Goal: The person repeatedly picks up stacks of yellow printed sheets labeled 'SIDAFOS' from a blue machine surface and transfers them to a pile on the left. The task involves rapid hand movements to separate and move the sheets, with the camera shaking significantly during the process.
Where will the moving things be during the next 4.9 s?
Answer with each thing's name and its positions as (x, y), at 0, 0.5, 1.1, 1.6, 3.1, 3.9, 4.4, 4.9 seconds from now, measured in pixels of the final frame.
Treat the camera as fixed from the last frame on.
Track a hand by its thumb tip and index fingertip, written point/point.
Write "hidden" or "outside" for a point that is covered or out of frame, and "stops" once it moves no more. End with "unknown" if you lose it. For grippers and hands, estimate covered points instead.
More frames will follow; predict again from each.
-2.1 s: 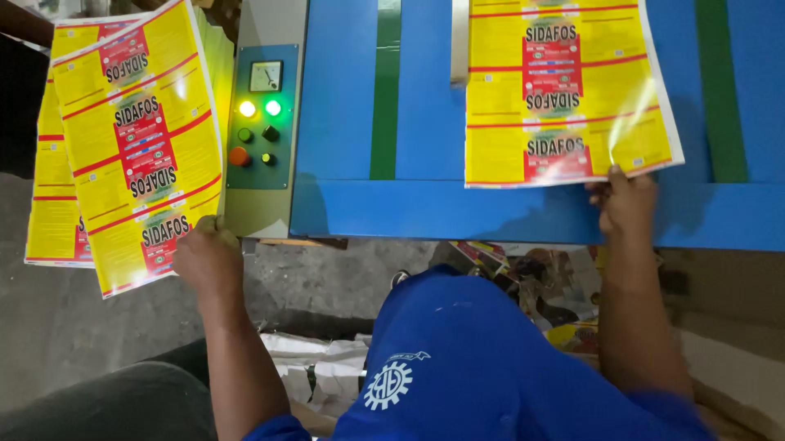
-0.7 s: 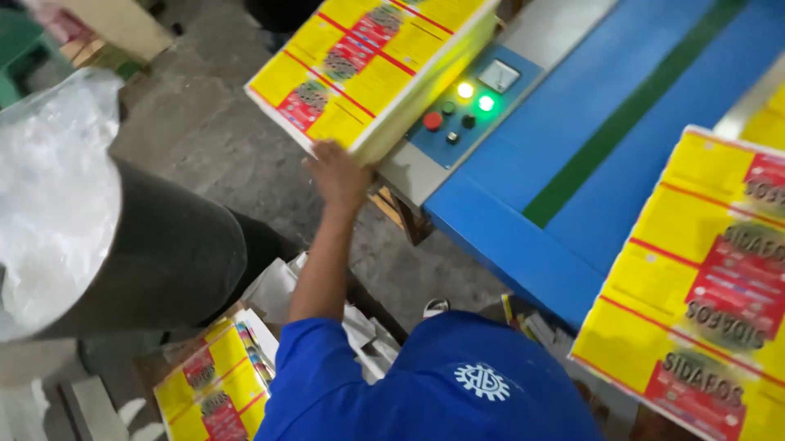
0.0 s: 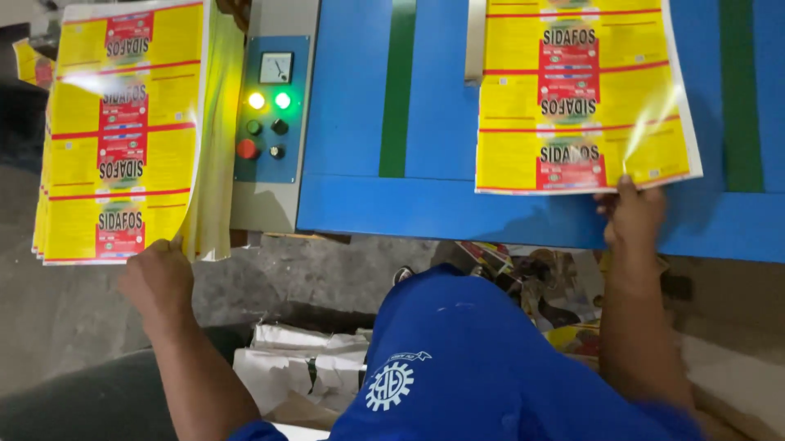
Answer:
yellow SIDAFOS printed sheet: (579, 83) outside outside hidden hidden hidden hidden hidden
yellow SIDAFOS printed sheet: (125, 132) (141, 142) (396, 139) (591, 122) outside hidden hidden hidden
yellow SIDAFOS printed sheet: hidden (21, 179) (21, 179) (21, 179) (291, 196) (586, 111) (593, 37) (593, 37)
yellow SIDAFOS printed sheet: hidden hidden hidden hidden (105, 156) (130, 138) (140, 154) (305, 164)
left hand: (178, 241)/(170, 257) (229, 234)/(229, 229) (421, 196)/(411, 169) (196, 224)/(164, 228) (454, 184)/(432, 164) (191, 232)/(180, 242) (184, 236)/(167, 243) (449, 193)/(443, 188)
right hand: (623, 174)/(625, 167) (577, 164)/(578, 151) (503, 203)/(495, 209) (657, 246)/(655, 244) (468, 210)/(463, 210) (635, 237)/(638, 228) (628, 146)/(627, 141) (430, 233)/(431, 197)

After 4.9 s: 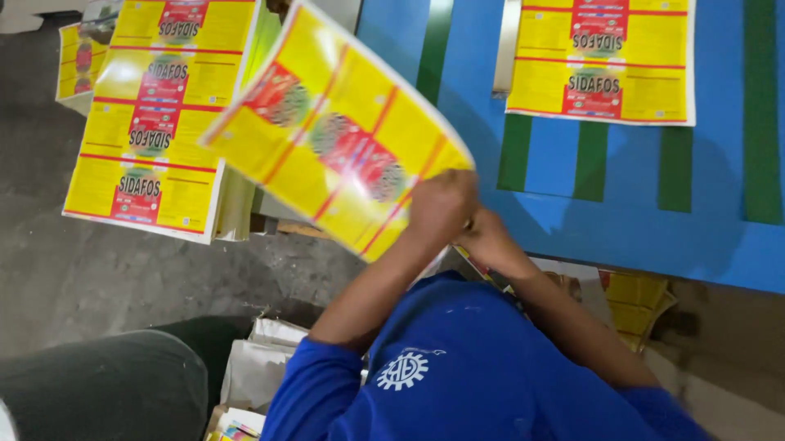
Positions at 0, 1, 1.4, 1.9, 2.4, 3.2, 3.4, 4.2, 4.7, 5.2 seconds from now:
yellow SIDAFOS printed sheet: (343, 145) (599, 138) (602, 89) (563, 20) (563, 20) hidden hidden hidden hidden hidden
yellow SIDAFOS printed sheet: (159, 108) (173, 113) (175, 115) (279, 146) (479, 146) (601, 136) (600, 105) outside stops
yellow SIDAFOS printed sheet: hidden hidden hidden (129, 130) (129, 130) (188, 114) (186, 119) (355, 137) (578, 140) (605, 177)
left hand: (468, 195)/(463, 191) (195, 226)/(185, 235) (174, 226)/(170, 231) (409, 197)/(407, 198) (286, 194)/(287, 194) (219, 206)/(212, 223) (226, 202)/(215, 215) (475, 224)/(466, 201) (223, 234)/(173, 229) (193, 232)/(186, 245)
right hand: (445, 235)/(449, 201) (632, 252)/(638, 240) (638, 185)/(633, 182) (463, 233)/(461, 209) (565, 238)/(559, 238) (639, 252)/(638, 246) (640, 208)/(635, 205) (462, 242)/(460, 242) (630, 264)/(626, 264) (650, 299)/(651, 291)

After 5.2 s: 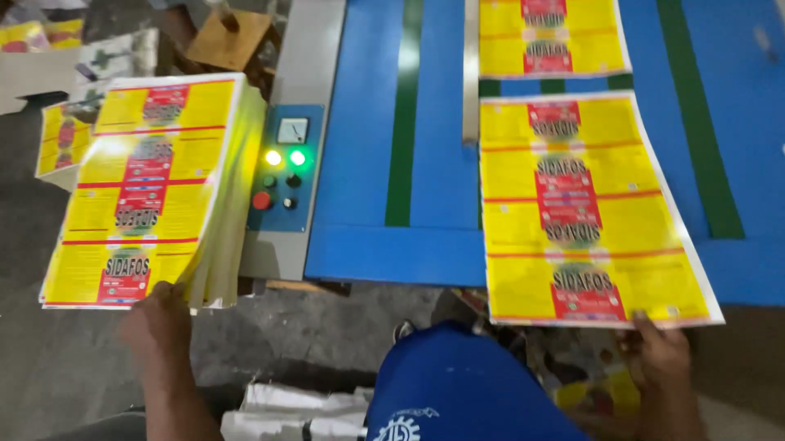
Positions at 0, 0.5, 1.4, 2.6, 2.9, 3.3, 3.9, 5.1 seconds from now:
yellow SIDAFOS printed sheet: (579, 202) (562, 128) (532, 4) (532, 4) hidden hidden hidden hidden
yellow SIDAFOS printed sheet: (145, 190) (147, 196) (403, 192) (549, 83) (549, 83) (549, 83) (549, 83) hidden
yellow SIDAFOS printed sheet: hidden hidden (109, 186) (138, 182) (139, 175) (158, 162) (468, 186) (555, 91)
yellow SIDAFOS printed sheet: hidden hidden hidden hidden hidden (100, 159) (100, 159) (153, 179)
left hand: (177, 289)/(170, 303) (182, 290)/(174, 297) (329, 241)/(324, 225) (182, 277)/(175, 288) (182, 272)/(175, 275) (219, 242)/(218, 246) (308, 244)/(288, 236) (203, 274)/(195, 290)
right hand: (637, 313)/(637, 304) (610, 213)/(604, 211) (508, 263)/(504, 266) (616, 231)/(607, 232) (569, 102)/(625, 61) (509, 160)/(508, 149) (559, 270)/(553, 259) (599, 177)/(599, 166)

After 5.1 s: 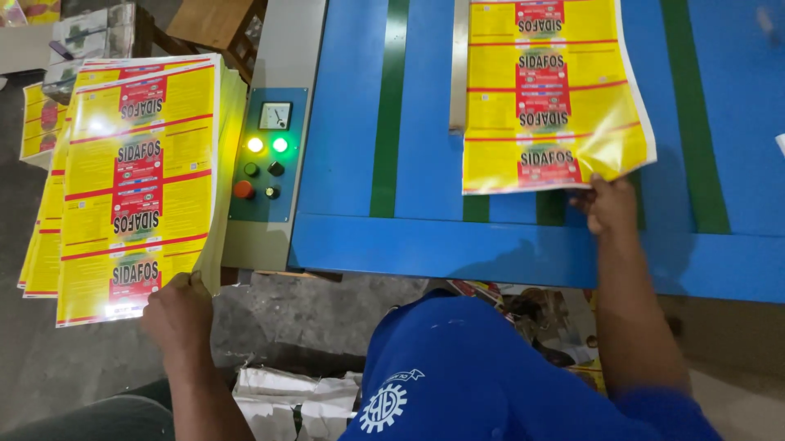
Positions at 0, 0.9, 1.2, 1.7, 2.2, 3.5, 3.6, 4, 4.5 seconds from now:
yellow SIDAFOS printed sheet: (549, 88) (514, 10) (514, 10) hidden hidden hidden hidden hidden hidden
yellow SIDAFOS printed sheet: (137, 186) (363, 169) (530, 159) (563, 137) (552, 57) hidden hidden hidden hidden
yellow SIDAFOS printed sheet: hidden (107, 181) (107, 181) (137, 170) (124, 180) (576, 184) (566, 168) (561, 100) (546, 56)
yellow SIDAFOS printed sheet: hidden hidden hidden hidden hidden (128, 165) (126, 163) (133, 178) (239, 240)
left hand: (195, 274)/(188, 289) (442, 231)/(424, 205) (210, 266)/(148, 275) (178, 275)/(175, 288) (182, 283)/(182, 285) (180, 274)/(171, 287) (182, 275)/(172, 287) (153, 278)/(153, 293) (375, 236)/(372, 238)
right hand: (593, 173)/(594, 161) (476, 230)/(471, 228) (602, 266)/(601, 256) (613, 246)/(612, 237) (602, 187)/(598, 185) (628, 302)/(629, 295) (615, 287)/(615, 281) (602, 184)/(599, 179) (431, 259)/(431, 243)

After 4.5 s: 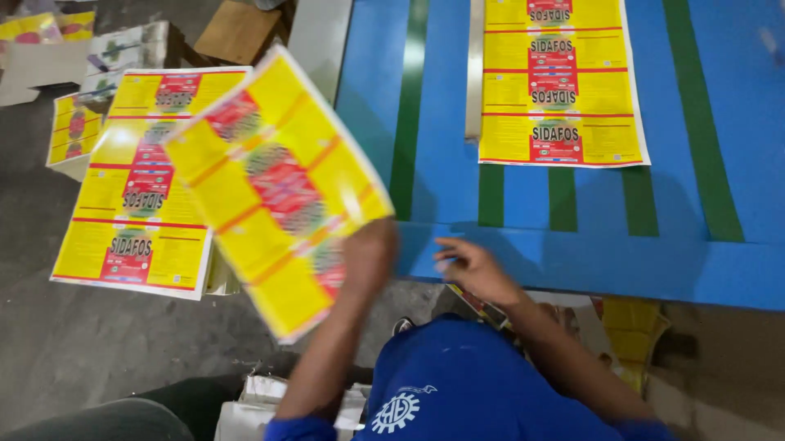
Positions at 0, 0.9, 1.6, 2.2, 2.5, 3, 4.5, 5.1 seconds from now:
yellow SIDAFOS printed sheet: (280, 194) (575, 187) (572, 115) (543, 65) (543, 65) (543, 65) hidden hidden
yellow SIDAFOS printed sheet: (141, 181) (156, 160) (179, 160) (342, 204) (465, 178) (581, 197) (530, 38) (530, 38)
yellow SIDAFOS printed sheet: hidden hidden hidden (148, 175) (148, 175) (163, 164) (465, 181) (575, 196)
left hand: (389, 233)/(386, 235) (189, 284)/(183, 291) (187, 263)/(182, 275) (469, 243)/(458, 245) (271, 234)/(260, 224) (177, 277)/(176, 290) (262, 257)/(260, 250) (184, 287)/(183, 295)
right hand: (442, 259)/(443, 244) (646, 305)/(642, 301) (627, 212)/(621, 211) (458, 268)/(457, 252) (553, 264)/(551, 261) (652, 321)/(653, 313) (561, 273)/(559, 268) (649, 331)/(644, 329)

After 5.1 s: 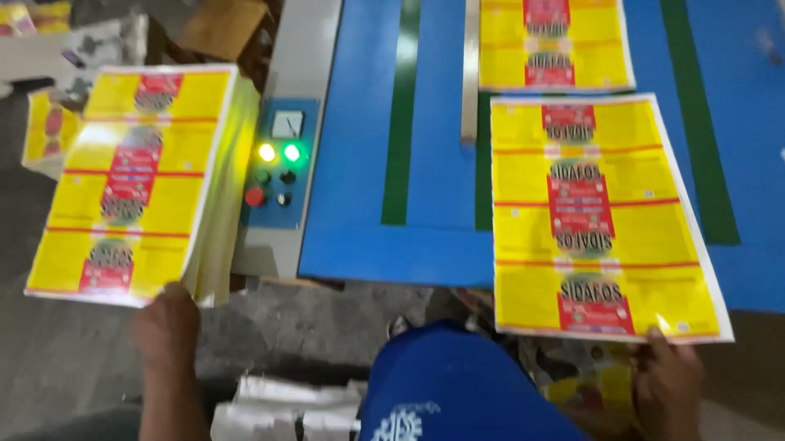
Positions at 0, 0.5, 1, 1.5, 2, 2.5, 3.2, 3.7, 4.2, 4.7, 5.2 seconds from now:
yellow SIDAFOS printed sheet: (591, 208) (571, 151) (528, 83) (528, 83) (528, 83) (528, 83) hidden hidden hidden hidden hidden
yellow SIDAFOS printed sheet: (133, 178) (144, 177) (185, 209) (388, 204) (579, 193) (567, 153) (480, 91) (480, 91) (480, 91) hidden hidden
yellow SIDAFOS printed sheet: hidden hidden (14, 223) (14, 223) (126, 169) (187, 181) (320, 203) (527, 180) (578, 196) (564, 146) (559, 104)
yellow SIDAFOS printed sheet: hidden hidden hidden hidden hidden (85, 188) (85, 188) (85, 188) (140, 173) (182, 179) (313, 194)
yellow SIDAFOS printed sheet: hidden hidden hidden hidden hidden hidden hidden hidden hidden (109, 255) (167, 187)
left hand: (176, 293)/(175, 301) (183, 277)/(182, 284) (302, 256)/(300, 252) (375, 257)/(364, 233) (172, 289)/(170, 300) (258, 237)/(251, 253) (461, 266)/(452, 250) (189, 252)/(137, 253) (147, 258)/(142, 271) (245, 242)/(238, 258) (439, 237)/(430, 240)
right hand: (652, 335)/(646, 333) (616, 246)/(611, 243) (539, 247)/(536, 237) (490, 264)/(486, 275) (653, 309)/(655, 302) (624, 252)/(620, 248) (449, 268)/(446, 259) (615, 292)/(614, 294) (645, 319)/(640, 319) (620, 252)/(615, 245) (473, 269)/(471, 250)

